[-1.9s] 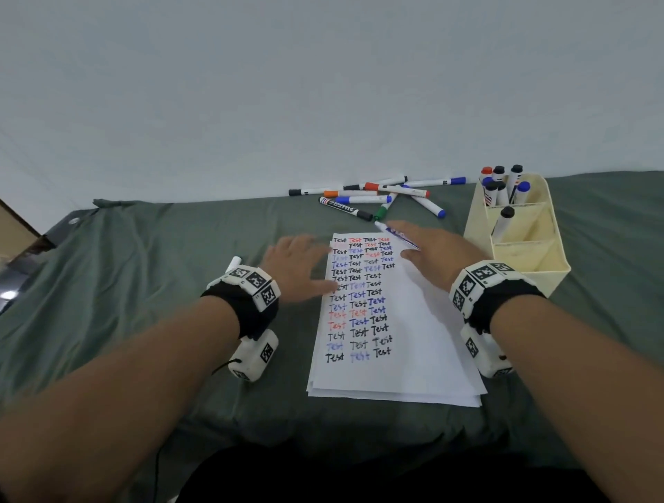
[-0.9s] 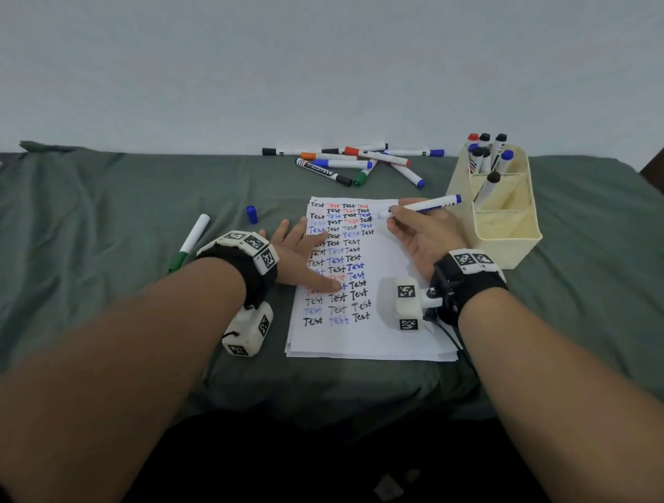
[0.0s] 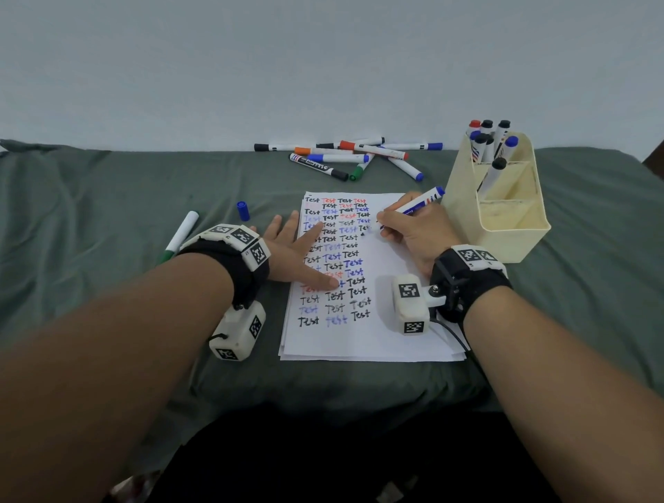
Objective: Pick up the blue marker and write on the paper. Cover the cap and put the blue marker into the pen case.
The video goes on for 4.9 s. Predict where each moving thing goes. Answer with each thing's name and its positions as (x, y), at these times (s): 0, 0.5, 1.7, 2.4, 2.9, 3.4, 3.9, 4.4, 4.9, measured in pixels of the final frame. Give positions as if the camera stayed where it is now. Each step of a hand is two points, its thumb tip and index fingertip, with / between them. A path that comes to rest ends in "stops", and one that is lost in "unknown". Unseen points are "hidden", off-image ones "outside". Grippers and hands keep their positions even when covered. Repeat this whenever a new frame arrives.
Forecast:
blue marker: (411, 207) (411, 208) (416, 207) (421, 204) (396, 205) (382, 209) (379, 208) stops
blue marker cap: (243, 211) (243, 211) (243, 211) (243, 211) (276, 203) (313, 195) (339, 201) (339, 201) (348, 220)
left hand: (339, 286)/(319, 224) (341, 285)/(320, 224) (341, 285)/(319, 224) (338, 285)/(319, 224) (266, 216)/(268, 199) (299, 190)/(306, 194) (325, 193)/(332, 198) (330, 194)/(331, 197) (342, 259)/(315, 212)
right hand: (380, 215)/(386, 215) (381, 216)/(388, 216) (389, 214)/(395, 214) (391, 207)/(398, 208) (394, 206)/(395, 200) (381, 208)/(385, 200) (383, 208)/(383, 196) (379, 209)/(381, 197) (378, 212)/(390, 200)

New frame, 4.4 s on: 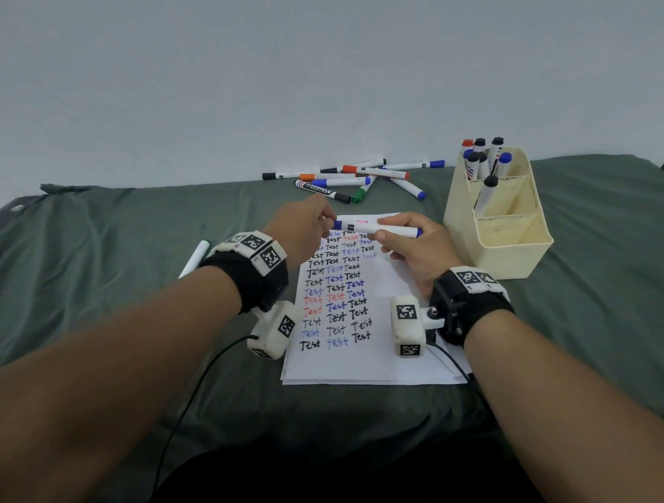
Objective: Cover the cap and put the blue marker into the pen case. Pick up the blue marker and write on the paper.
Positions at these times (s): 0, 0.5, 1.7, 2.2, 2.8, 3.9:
blue marker: (380, 228) (380, 232) hidden (490, 176) stops
blue marker cap: (337, 225) (345, 243) hidden hidden hidden hidden
blue marker: (415, 165) (415, 165) (415, 165) (404, 165) (392, 166) (367, 119)
left hand: (330, 218)/(331, 221) (345, 280)/(319, 235) stops
right hand: (376, 231)/(378, 219) (377, 233)/(388, 221) (470, 136)/(467, 120) (395, 173)/(398, 173) (400, 159)/(395, 154) (368, 123)/(373, 120)

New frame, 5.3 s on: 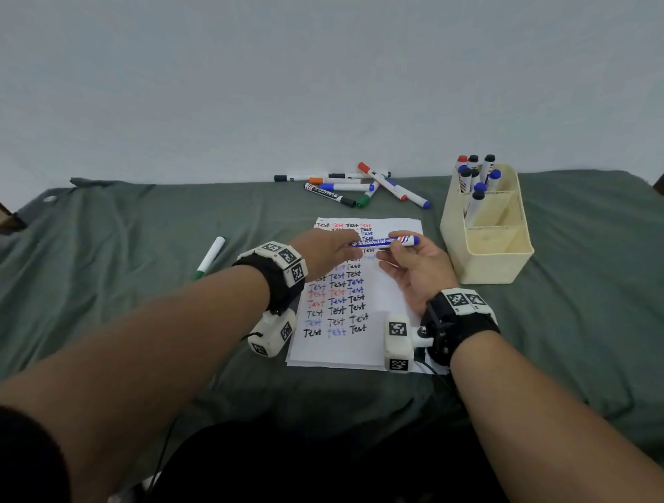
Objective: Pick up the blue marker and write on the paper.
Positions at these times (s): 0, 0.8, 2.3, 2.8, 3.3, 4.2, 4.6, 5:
blue marker: (382, 243) (386, 238) (410, 237) stops
left hand: (358, 250)/(353, 246) (277, 244)/(282, 232) (347, 306)/(329, 250) stops

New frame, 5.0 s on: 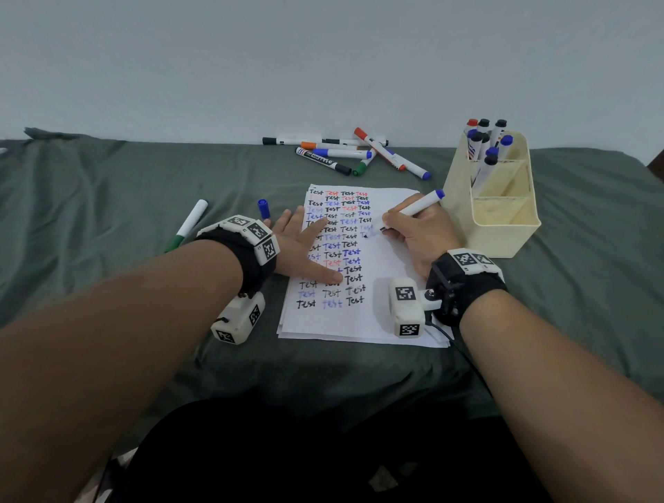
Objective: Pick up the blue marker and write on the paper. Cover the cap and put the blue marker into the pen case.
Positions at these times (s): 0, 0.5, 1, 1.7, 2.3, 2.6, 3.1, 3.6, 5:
blue marker: (411, 209) (416, 208) (418, 208) (424, 205) (404, 206) (395, 209) (391, 212) (393, 211) hidden
blue marker cap: (264, 208) (264, 208) (264, 208) (264, 208) (303, 197) (347, 201) (349, 209) (359, 217) hidden
left hand: (345, 277)/(324, 219) (345, 277)/(323, 219) (343, 277)/(323, 219) (335, 247)/(321, 218) (298, 197)/(301, 196) (342, 203)/(347, 202) (340, 208)/(345, 209) (340, 258)/(321, 212) (345, 259)/(323, 214)
right hand: (385, 217)/(390, 217) (392, 214)/(394, 215) (394, 214)/(399, 215) (397, 199)/(402, 202) (391, 210)/(401, 203) (389, 209)/(395, 204) (384, 210)/(390, 207) (386, 211)/(393, 201) (470, 162)/(477, 125)

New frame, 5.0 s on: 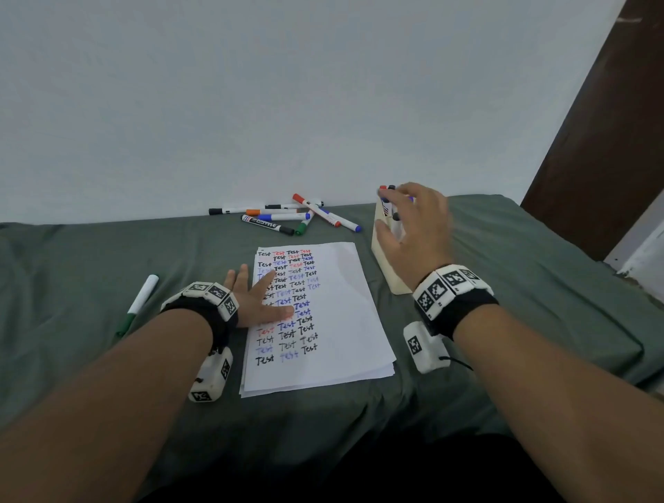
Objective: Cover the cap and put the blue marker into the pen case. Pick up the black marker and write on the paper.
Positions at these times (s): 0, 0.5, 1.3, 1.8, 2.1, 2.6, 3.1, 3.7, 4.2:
black marker: (268, 224) (268, 224) (275, 227) (267, 235) (264, 227) (296, 253) (306, 261) (303, 257) (301, 253)
black marker cap: (286, 230) (286, 230) (287, 229) (273, 240) (271, 226) (276, 252) (245, 260) (212, 268) hidden
left hand: (296, 311)/(272, 272) (296, 311)/(272, 273) (292, 246)/(285, 222) (273, 242)/(273, 237) (272, 233)/(271, 226) (278, 257)/(276, 251) (297, 260)/(290, 266) (210, 273)/(214, 268) (253, 275)/(245, 248)
right hand: (382, 221)/(382, 194) (307, 268)/(317, 235) (306, 285)/(318, 252) (306, 286)/(319, 253) (307, 276)/(319, 237) (306, 258)/(313, 259) (302, 268)/(305, 271) (308, 261)/(312, 262) (309, 261)/(305, 251)

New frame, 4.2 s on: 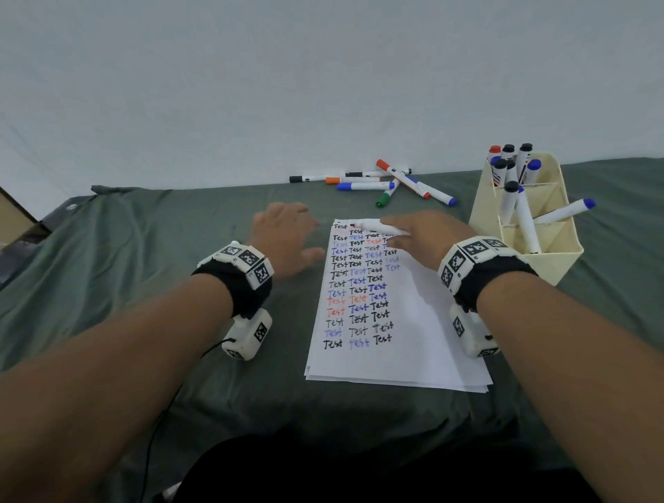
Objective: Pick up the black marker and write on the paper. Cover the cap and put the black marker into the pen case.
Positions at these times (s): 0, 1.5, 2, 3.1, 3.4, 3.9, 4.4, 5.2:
black marker: (381, 228) (433, 246) (430, 247) (438, 246) (438, 246) (444, 245) (443, 245) (419, 245)
left hand: (327, 249)/(321, 219) (375, 322)/(357, 257) (374, 321)/(356, 257) (372, 321)/(356, 258) (372, 322)/(356, 259) (371, 322)/(356, 259) (372, 322)/(356, 259) (305, 256)/(306, 239)
right hand: (389, 238)/(386, 226) (403, 253)/(409, 251) (402, 254)/(407, 254) (410, 257)/(412, 255) (412, 257)/(413, 253) (417, 255)/(421, 252) (417, 257)/(419, 254) (414, 245)/(408, 236)

